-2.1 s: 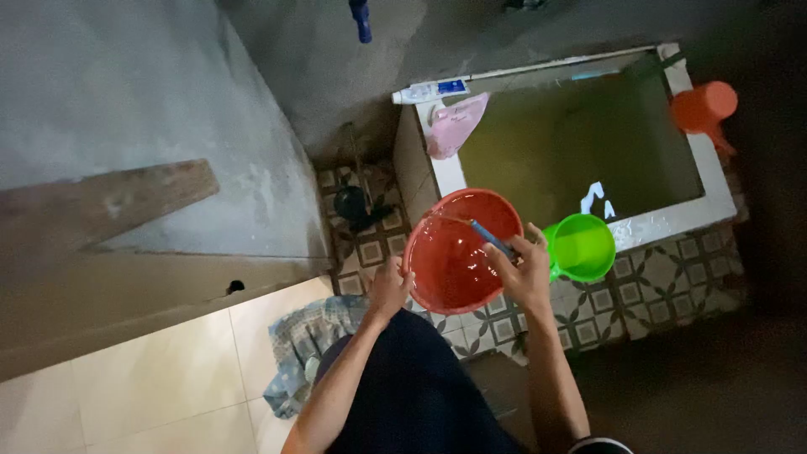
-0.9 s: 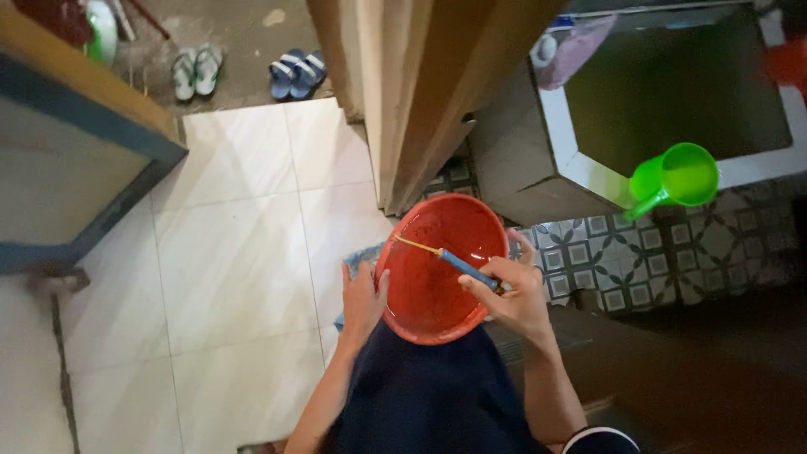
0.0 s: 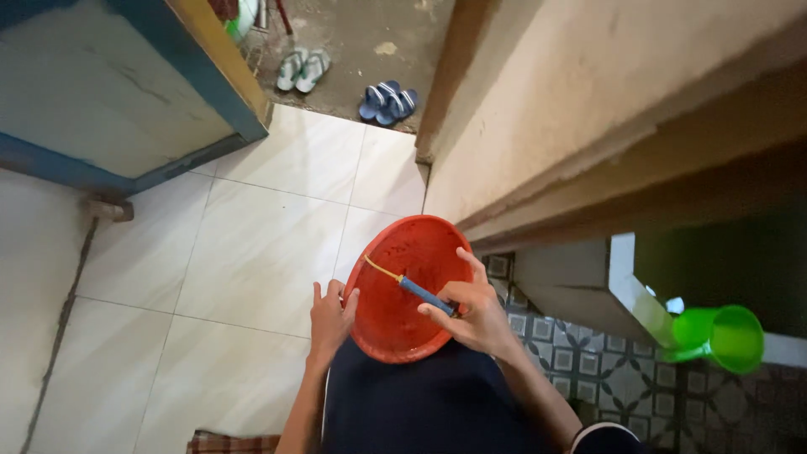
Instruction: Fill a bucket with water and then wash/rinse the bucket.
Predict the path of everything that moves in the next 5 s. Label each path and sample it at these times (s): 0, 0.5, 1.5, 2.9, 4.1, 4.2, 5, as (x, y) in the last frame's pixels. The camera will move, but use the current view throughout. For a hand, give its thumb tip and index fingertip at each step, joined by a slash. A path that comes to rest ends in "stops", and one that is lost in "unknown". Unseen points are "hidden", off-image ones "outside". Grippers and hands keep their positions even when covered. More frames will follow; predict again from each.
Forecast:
orange plastic bucket with blue handle grip: (410, 288) (379, 246) (322, 133) outside outside outside outside
left hand: (355, 290)/(344, 295) (334, 256)/(323, 260) (288, 155)/(277, 160) outside outside outside outside
right hand: (423, 307)/(437, 310) (384, 254)/(398, 256) (311, 111)/(327, 116) outside outside outside outside

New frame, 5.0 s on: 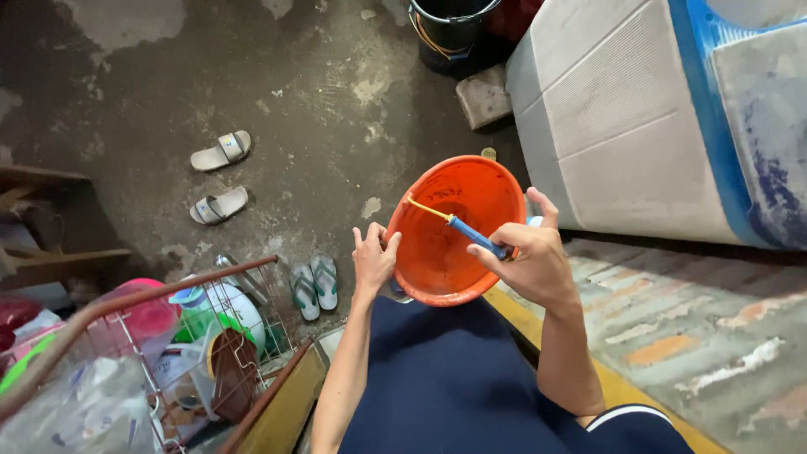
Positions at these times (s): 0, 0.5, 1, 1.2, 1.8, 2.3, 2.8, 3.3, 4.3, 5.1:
orange plastic bucket with blue handle grip: (455, 231) (501, 163) (539, 143) (554, 127) (611, 8) outside outside outside outside outside
left hand: (398, 234)/(384, 239) (434, 175)/(420, 182) (463, 152)/(449, 155) (474, 131)/(461, 132) (513, 21)/(492, 23) outside outside outside outside outside
right hand: (471, 250)/(492, 256) (527, 167)/(548, 175) (573, 127)/(591, 139) (594, 101)/(609, 116) outside outside outside outside outside outside

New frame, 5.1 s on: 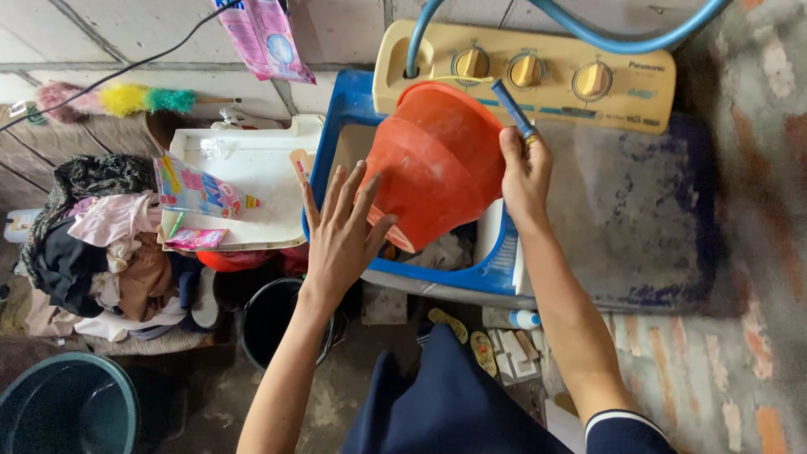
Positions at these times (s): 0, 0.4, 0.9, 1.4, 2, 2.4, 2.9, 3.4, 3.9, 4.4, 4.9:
orange plastic bucket with blue handle grip: (431, 166) (430, 217) (446, 345) (476, 384) (519, 432) (539, 412) (540, 386) (559, 406) outside outside outside
left hand: (394, 219)/(376, 176) (361, 273)/(344, 227) (352, 333)/(346, 296) (399, 384)/(392, 340) (468, 400)/(472, 386) (488, 417)/(490, 385) (481, 425)/(476, 391) (469, 439)/(464, 408) outside outside outside/(491, 446)
right hand: (508, 129)/(503, 139) (505, 207)/(505, 216) (511, 361)/(515, 358) (495, 438)/(495, 435) (562, 435)/(552, 431) (590, 430)/(584, 431) (583, 404)/(574, 407) (580, 406)/(574, 408) outside outside outside

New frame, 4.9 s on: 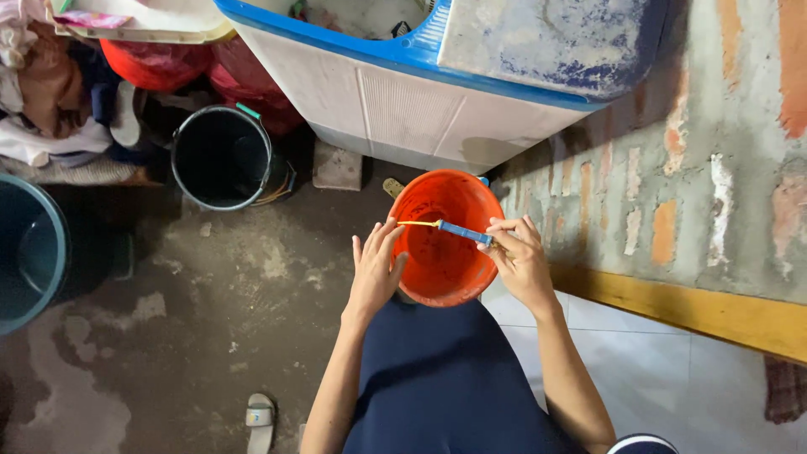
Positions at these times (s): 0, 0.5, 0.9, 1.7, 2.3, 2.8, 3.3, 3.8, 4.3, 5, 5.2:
orange plastic bucket with blue handle grip: (445, 237) (520, 238) (524, 240) (507, 255) (489, 274) (514, 300) (560, 348) (575, 377) (600, 397) (665, 418) (688, 415)
left hand: (404, 256)/(399, 228) (459, 263)/(449, 232) (472, 281)/(458, 256) (460, 296)/(448, 268) (456, 309)/(443, 282) (482, 330)/(470, 308) (532, 361)/(514, 345) (554, 389)/(537, 376) (577, 416)/(562, 394) (631, 439)/(622, 413) (653, 435)/(646, 404)
right hand: (482, 245)/(483, 237) (535, 239)/(535, 230) (542, 248)/(541, 234) (519, 266)/(522, 257) (513, 283)/(513, 275) (543, 319)/(544, 314) (597, 352)/(597, 350) (623, 379)/(623, 380) (646, 403)/(646, 393) (707, 432)/(707, 423) (732, 437)/(734, 431)

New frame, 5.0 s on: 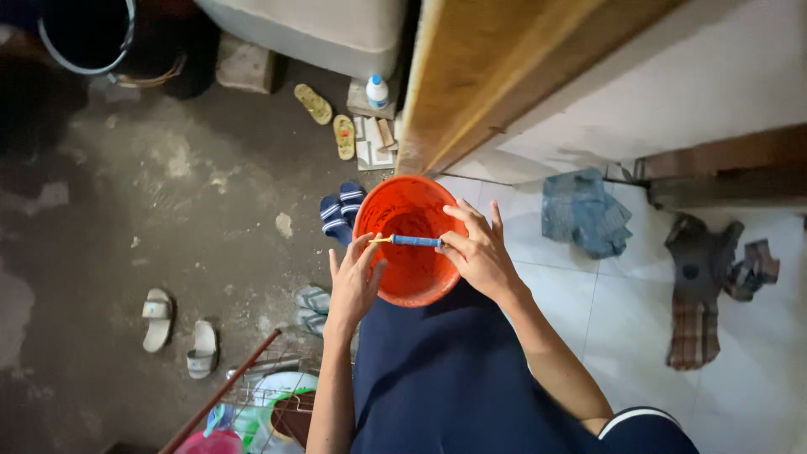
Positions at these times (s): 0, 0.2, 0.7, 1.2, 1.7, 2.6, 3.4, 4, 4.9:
orange plastic bucket with blue handle grip: (411, 241) (436, 242) (525, 247) (587, 247) (584, 258) (621, 260) (757, 248) (797, 250) (783, 227)
left hand: (382, 265)/(378, 240) (407, 265)/(406, 235) (497, 263)/(497, 230) (561, 270)/(559, 237) (557, 278)/(557, 246) (600, 279)/(602, 248) (735, 269)/(745, 239) (771, 264)/(785, 235) (749, 252)/(752, 223)
right hand: (440, 250)/(443, 243) (466, 258)/(469, 253) (558, 269)/(568, 264) (622, 274)/(630, 273) (623, 279)/(625, 278) (667, 281)/(665, 281) outside outside outside

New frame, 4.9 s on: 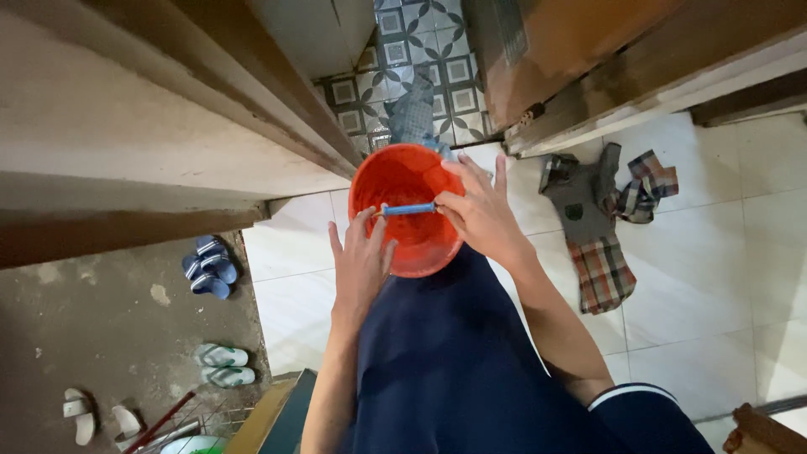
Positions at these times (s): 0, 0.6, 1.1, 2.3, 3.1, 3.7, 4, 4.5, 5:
orange plastic bucket with blue handle grip: (407, 211) (428, 150) (447, 112) (418, 21) (383, 19) (398, 14) (393, 22) (382, 15) outside
left hand: (394, 244)/(382, 215) (423, 187)/(407, 165) (454, 157)/(428, 136) (405, 128)/(371, 101) (393, 93)/(349, 81) (386, 81)/(344, 67) (394, 83)/(351, 70) (392, 84)/(348, 66) (393, 48)/(357, 38)
right hand: (441, 212)/(438, 203) (463, 147)/(462, 138) (479, 97)/(474, 94) (445, 2)/outside outside outside outside outside outside

